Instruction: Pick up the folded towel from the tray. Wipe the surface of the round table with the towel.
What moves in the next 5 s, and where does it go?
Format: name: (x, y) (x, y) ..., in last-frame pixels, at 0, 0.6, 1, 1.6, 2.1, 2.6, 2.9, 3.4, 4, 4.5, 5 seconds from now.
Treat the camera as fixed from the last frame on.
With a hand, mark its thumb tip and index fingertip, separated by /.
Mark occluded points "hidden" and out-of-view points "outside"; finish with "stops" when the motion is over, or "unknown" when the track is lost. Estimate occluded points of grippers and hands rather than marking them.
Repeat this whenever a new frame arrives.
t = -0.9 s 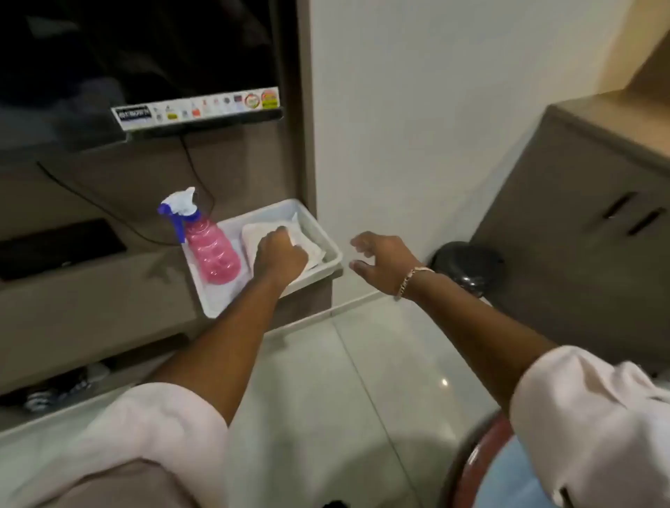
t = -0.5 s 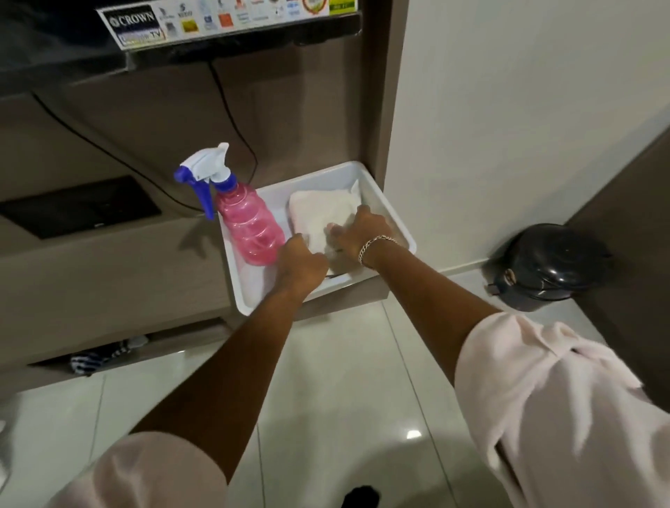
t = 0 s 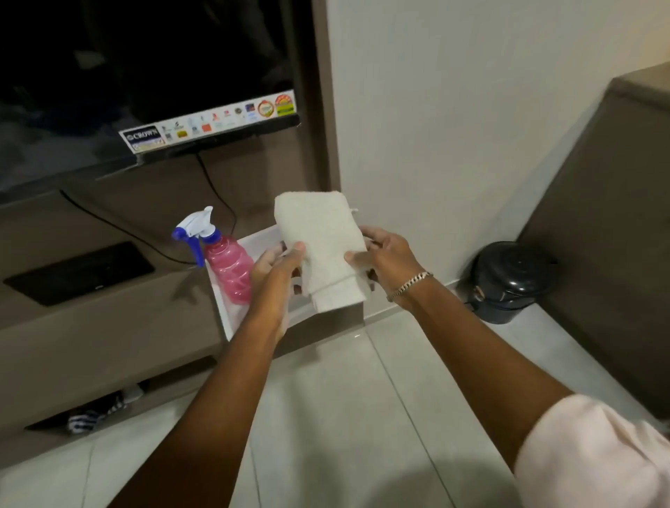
folded white towel: (321, 249) hidden hidden hidden hidden hidden hidden hidden outside outside hidden
left hand: (300, 249)/(298, 243) outside unknown

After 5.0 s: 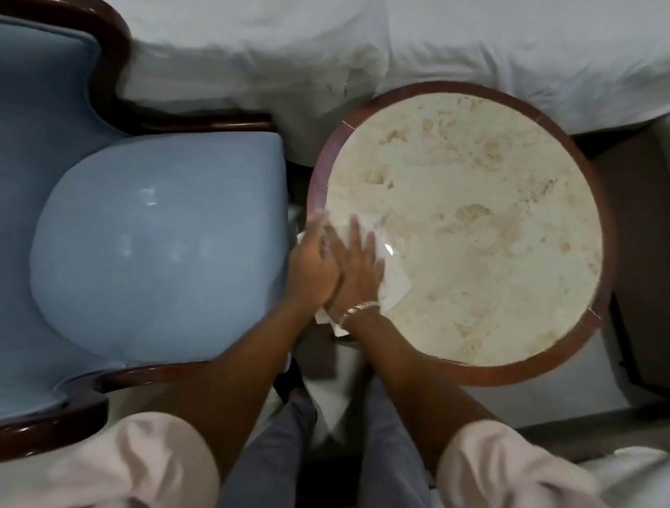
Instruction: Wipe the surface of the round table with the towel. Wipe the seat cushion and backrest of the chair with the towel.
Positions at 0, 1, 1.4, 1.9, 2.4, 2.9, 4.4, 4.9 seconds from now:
folded white towel: (358, 274) (240, 303) (219, 252) (125, 305) (135, 190) (217, 306) outside outside
left hand: (329, 244)/(325, 214) outside outside outside outside outside outside outside
right hand: (320, 266)/(331, 225) (217, 311)/(209, 274) (193, 269)/(181, 239) (112, 347)/(80, 333) (77, 213)/(90, 183) (239, 349)/(223, 346) outside outside

